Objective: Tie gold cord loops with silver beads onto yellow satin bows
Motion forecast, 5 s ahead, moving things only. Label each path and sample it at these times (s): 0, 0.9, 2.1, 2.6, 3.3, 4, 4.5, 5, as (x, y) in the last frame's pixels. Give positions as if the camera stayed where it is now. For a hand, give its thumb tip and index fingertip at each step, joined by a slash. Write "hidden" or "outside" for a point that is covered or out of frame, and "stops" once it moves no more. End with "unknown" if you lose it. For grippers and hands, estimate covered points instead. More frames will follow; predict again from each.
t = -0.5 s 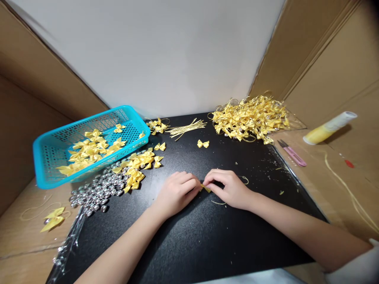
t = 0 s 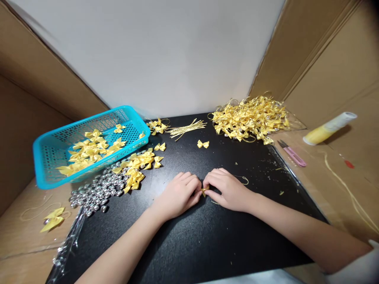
yellow satin bow: (203, 144) (203, 144) (203, 144) (195, 155) (201, 185) (206, 187) (206, 190) (207, 192)
left hand: (201, 191)/(197, 194) (203, 193)/(198, 197) (166, 163)/(164, 162) (188, 174)/(187, 167) (201, 181)/(200, 175) (199, 188)/(203, 189) (199, 189)/(203, 191) (203, 189)/(200, 191)
right hand: (205, 191)/(207, 192) (205, 192)/(208, 195) (212, 168)/(208, 158) (202, 163)/(198, 162) (206, 185)/(201, 181) (210, 186)/(210, 186) (209, 187)/(210, 190) (210, 188)/(210, 190)

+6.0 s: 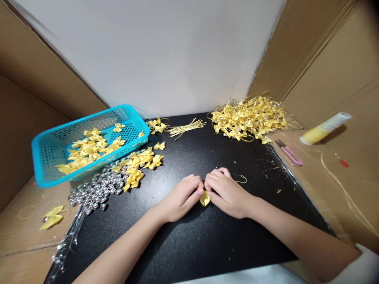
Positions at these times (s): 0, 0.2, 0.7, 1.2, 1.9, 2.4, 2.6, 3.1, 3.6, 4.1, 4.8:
yellow satin bow: (205, 197) (207, 200) (207, 200) (205, 196) (198, 175) (199, 177) (200, 180) (199, 178) (195, 171) (200, 178) (200, 180)
thin gold cord: (242, 181) (242, 181) (242, 181) (242, 181) (232, 193) (225, 200) (223, 201) (223, 201) (221, 201) (217, 202) (216, 201)
left hand: (205, 190)/(201, 198) (206, 190)/(199, 200) (207, 192)/(197, 200) (205, 190)/(195, 194) (197, 176)/(196, 178) (206, 186)/(206, 179) (206, 188)/(207, 183) (204, 183)/(204, 184) (197, 176)/(197, 169) (201, 184)/(202, 171) (199, 183)/(203, 173)
right hand: (208, 191)/(213, 196) (208, 192)/(216, 198) (207, 193)/(217, 198) (206, 193)/(212, 197) (232, 172)/(234, 178) (211, 179)/(213, 183) (208, 182)/(211, 187) (205, 185)/(204, 186) (207, 179)/(210, 182) (207, 183)/(207, 186) (207, 184)/(207, 188)

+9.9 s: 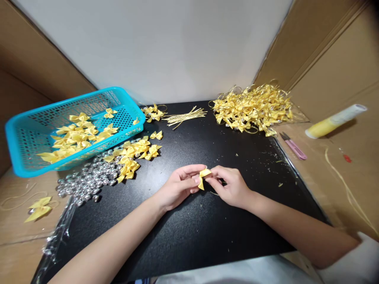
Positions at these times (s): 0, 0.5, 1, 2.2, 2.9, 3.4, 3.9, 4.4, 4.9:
right hand: (208, 177)/(208, 183) (208, 178)/(206, 183) (208, 177)/(206, 181) (211, 181)/(219, 191) (211, 180)/(219, 190) (210, 179)/(213, 191) (211, 181)/(219, 192) (210, 181)/(216, 192) (205, 180)/(206, 190)

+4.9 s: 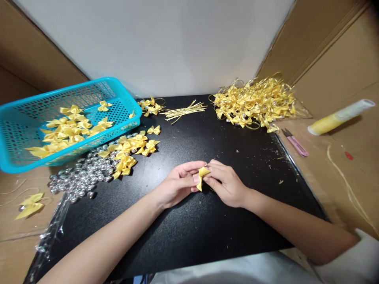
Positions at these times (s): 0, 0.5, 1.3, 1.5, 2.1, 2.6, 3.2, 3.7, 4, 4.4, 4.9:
yellow satin bow: (201, 176) (199, 170) (204, 173) (204, 173) (200, 170) (190, 159) stops
thin gold cord: hidden (216, 191) (215, 181) (227, 156) (226, 150) (208, 158) (206, 159) (210, 166) (212, 167) (210, 161) (207, 153)
left hand: (202, 181)/(204, 166) (201, 176)/(201, 161) (205, 178)/(208, 165) (206, 176)/(208, 163) (199, 173)/(207, 164) (130, 163)/(127, 164) (99, 194)/(98, 202) (208, 165)/(205, 163) (207, 162)/(203, 164) (210, 170)/(208, 159) (212, 163)/(211, 166)
right hand: (205, 176)/(205, 187) (205, 172)/(206, 179) (228, 154)/(225, 158) (267, 126)/(261, 128) (263, 129)/(260, 123) (228, 150)/(225, 147) (220, 157)/(218, 154) (212, 175)/(210, 175) (213, 171)/(210, 173) (212, 170)/(210, 171) (210, 171)/(208, 165)

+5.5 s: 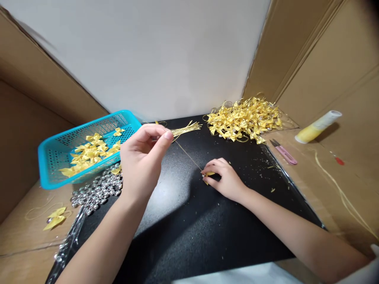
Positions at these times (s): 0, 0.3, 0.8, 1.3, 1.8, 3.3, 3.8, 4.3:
yellow satin bow: (208, 176) (205, 179) (207, 177) (204, 173) (202, 171) stops
thin gold cord: (188, 155) (200, 158) (219, 162) (219, 169) (221, 164) (205, 178) stops
left hand: (171, 134)/(170, 140) (203, 155)/(202, 159) (203, 181)/(200, 177) (200, 176)/(200, 176) (202, 174)/(202, 174) (203, 177)/(199, 178) stops
right hand: (205, 178)/(201, 177) (204, 176)/(202, 167) (231, 154)/(229, 153) (243, 156)/(242, 155) (246, 144)/(244, 145) (207, 176)/(217, 186) (207, 177)/(214, 190) (207, 177)/(216, 190)

